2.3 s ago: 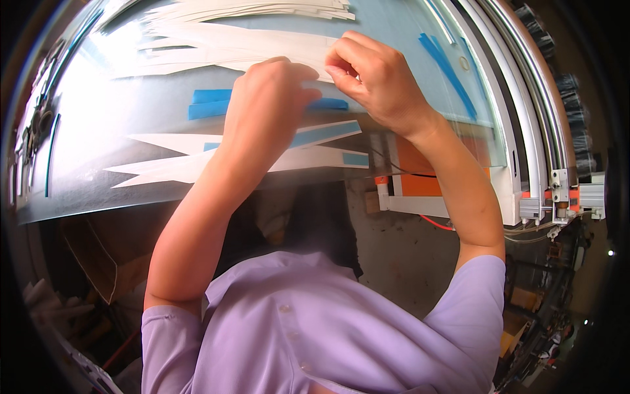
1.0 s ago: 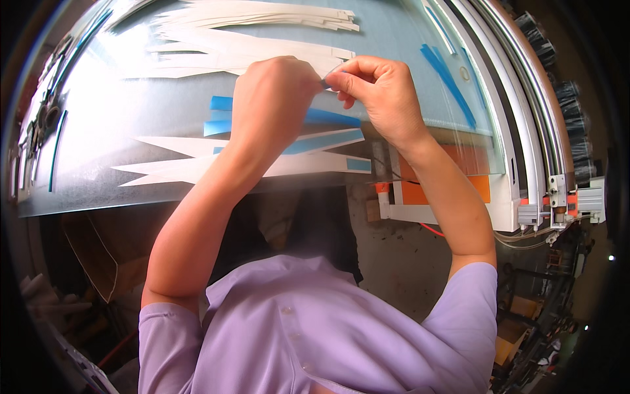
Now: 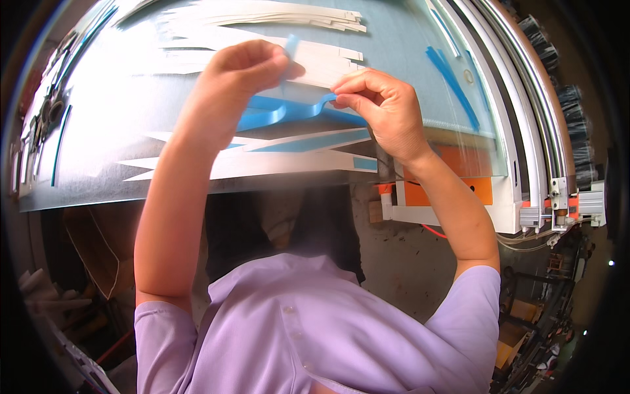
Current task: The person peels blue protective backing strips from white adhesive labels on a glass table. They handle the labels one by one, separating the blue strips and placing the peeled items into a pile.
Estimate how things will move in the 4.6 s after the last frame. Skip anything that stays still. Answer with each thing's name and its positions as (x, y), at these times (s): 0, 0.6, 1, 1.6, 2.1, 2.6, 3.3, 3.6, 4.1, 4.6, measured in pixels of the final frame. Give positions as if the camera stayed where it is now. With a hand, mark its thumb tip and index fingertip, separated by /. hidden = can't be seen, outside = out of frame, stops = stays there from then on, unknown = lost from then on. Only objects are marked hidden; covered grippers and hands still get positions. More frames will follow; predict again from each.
blue film strip: (289, 61) (276, 121) (338, 145) (335, 162) (335, 163) (336, 163) (335, 163) (334, 164) (283, 167) (259, 166)
left hand: (279, 55)/(286, 59) (292, 122)/(299, 116) (322, 147)/(319, 149) (324, 162)/(311, 172) (324, 163)/(309, 172) (326, 163)/(311, 172) (323, 164)/(307, 173) (322, 164)/(311, 166) (225, 170)/(217, 170) (213, 163)/(194, 177)
right hand: (341, 97)/(338, 95) (339, 134)/(340, 126) (381, 148)/(380, 146) (375, 155)/(373, 157) (371, 159)/(374, 161) (371, 159)/(373, 162) (366, 166)/(369, 163) (358, 169)/(360, 163) (370, 160)/(365, 160) (378, 161)/(373, 162)

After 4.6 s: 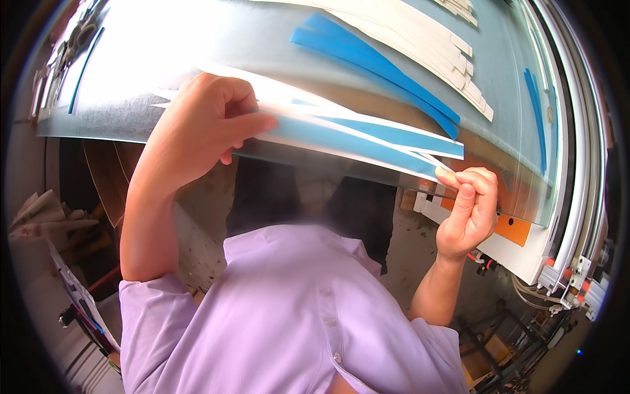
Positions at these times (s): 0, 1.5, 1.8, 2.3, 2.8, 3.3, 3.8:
white tapered strips with blue bands: (313, 120) (313, 120) (313, 120) (313, 120) (348, 124) (307, 111) (329, 157)
blue film strip: (335, 140) (330, 139) (341, 137) (364, 142) (360, 142) (313, 128) hidden
left hand: (273, 120)/(244, 132) (251, 111)/(224, 106) (261, 121)/(272, 93) (318, 169)/(343, 137) (317, 168)/(340, 136) (297, 164)/(278, 84) (304, 169)/(334, 119)
right hand: (464, 179)/(457, 176) (469, 179)/(460, 174) (467, 176)/(458, 174) (371, 186)/(399, 148) (422, 193)/(446, 163) (368, 184)/(420, 147) (374, 166)/(375, 123)

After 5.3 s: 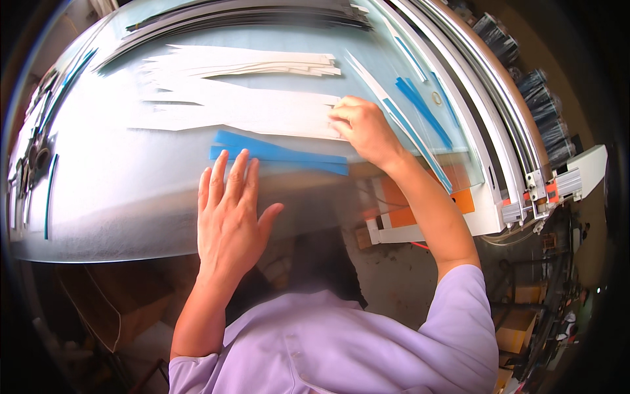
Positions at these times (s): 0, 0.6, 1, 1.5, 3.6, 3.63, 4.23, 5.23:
plain white tapered strip: hidden (262, 169) (267, 214) (246, 219) stops
bundle of blue film strips: hidden hidden hidden (308, 158) (325, 165) (326, 164) (324, 163) (131, 149)
left hand: (269, 204)/(252, 161) (237, 211)/(233, 175) (245, 225)/(251, 210) (289, 189)/(287, 156) (312, 167)/(310, 169) (312, 167)/(311, 168) (309, 165)/(310, 165) (71, 146)/(81, 128)
right hand: (336, 120)/(333, 115) (352, 189)/(346, 180) (361, 192)/(360, 185) (342, 161)/(344, 157) (333, 160)/(335, 159) (333, 159)/(335, 158) (332, 156)/(327, 139) (337, 151)/(332, 146)

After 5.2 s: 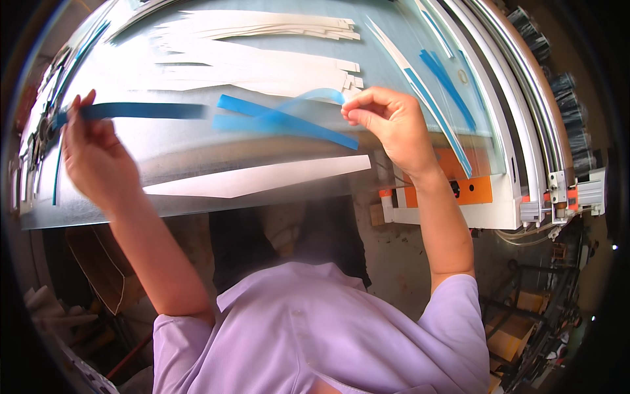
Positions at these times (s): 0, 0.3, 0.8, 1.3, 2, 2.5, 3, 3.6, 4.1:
bundle of blue film strips: (133, 110) (116, 134) (195, 145) (209, 180) (220, 199) (281, 193) (264, 189) (292, 205) (266, 195)
left hand: (72, 112)/(83, 94) (82, 131)/(97, 96) (145, 123)/(172, 95) (159, 158)/(184, 130) (156, 180)/(174, 151) (288, 223)/(295, 190) (269, 207)/(282, 193) (289, 213)/(299, 218) (261, 194)/(265, 197)
right hand: (349, 115)/(344, 110) (338, 120)/(349, 113) (267, 203)/(249, 179) (247, 237)/(244, 208) (258, 240)/(261, 237) (294, 215)/(293, 224) (295, 247)/(297, 274) (288, 208)/(291, 200) (276, 174)/(274, 186)

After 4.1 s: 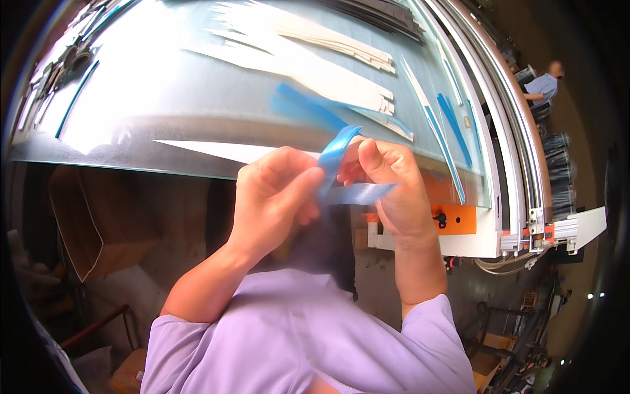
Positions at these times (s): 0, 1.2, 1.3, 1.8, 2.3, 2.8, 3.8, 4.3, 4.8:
bundle of blue film strips: (330, 167) (277, 102) (280, 99) (243, 78) (263, 85) (283, 80) (270, 81) (280, 81) (276, 74)
left hand: (319, 169)/(318, 174) (262, 98)/(270, 99) (267, 101)/(274, 101) (236, 86)/(243, 83) (255, 88)/(257, 85) (273, 87)/(277, 83) (259, 80)/(264, 77) (268, 81)/(272, 77) (264, 76)/(271, 72)
right hand: (348, 151)/(335, 163) (278, 125)/(285, 114) (283, 124)/(291, 114) (346, 79)/(350, 76) (343, 71)/(344, 53) (296, 110)/(295, 103) (348, 69)/(352, 58) (306, 91)/(302, 90) (318, 86)/(329, 86)

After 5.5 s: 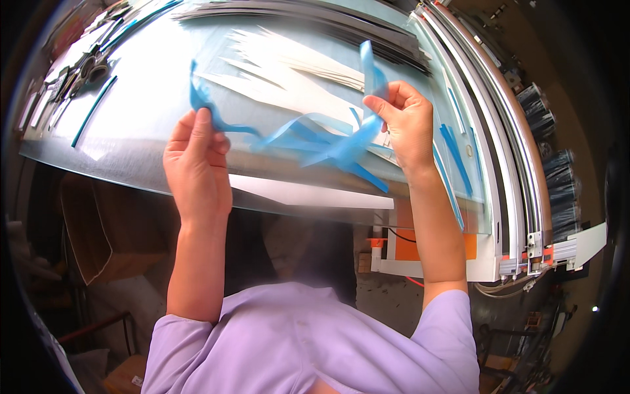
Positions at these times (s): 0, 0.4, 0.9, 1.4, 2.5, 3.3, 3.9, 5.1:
bundle of blue film strips: (207, 106) (329, 102) (306, 99) (343, 105) (306, 91) (324, 97) (325, 82) (340, 78)
translucent blue film strip: (372, 113) (351, 142) hidden hidden hidden hidden hidden hidden
left hand: (202, 112)/(209, 111) (316, 103)/(321, 102) (300, 76)/(301, 80) (337, 91)/(337, 93) (299, 75)/(301, 75) (325, 79)/(323, 81) (321, 63)/(314, 55) (337, 86)/(336, 71)
right hand: (361, 100)/(368, 102) (333, 116)/(339, 114) (358, 107)/(359, 106) (348, 104)/(353, 105) (331, 114)/(347, 120) (361, 111)/(384, 118) (368, 115)/(377, 98) (335, 111)/(352, 114)

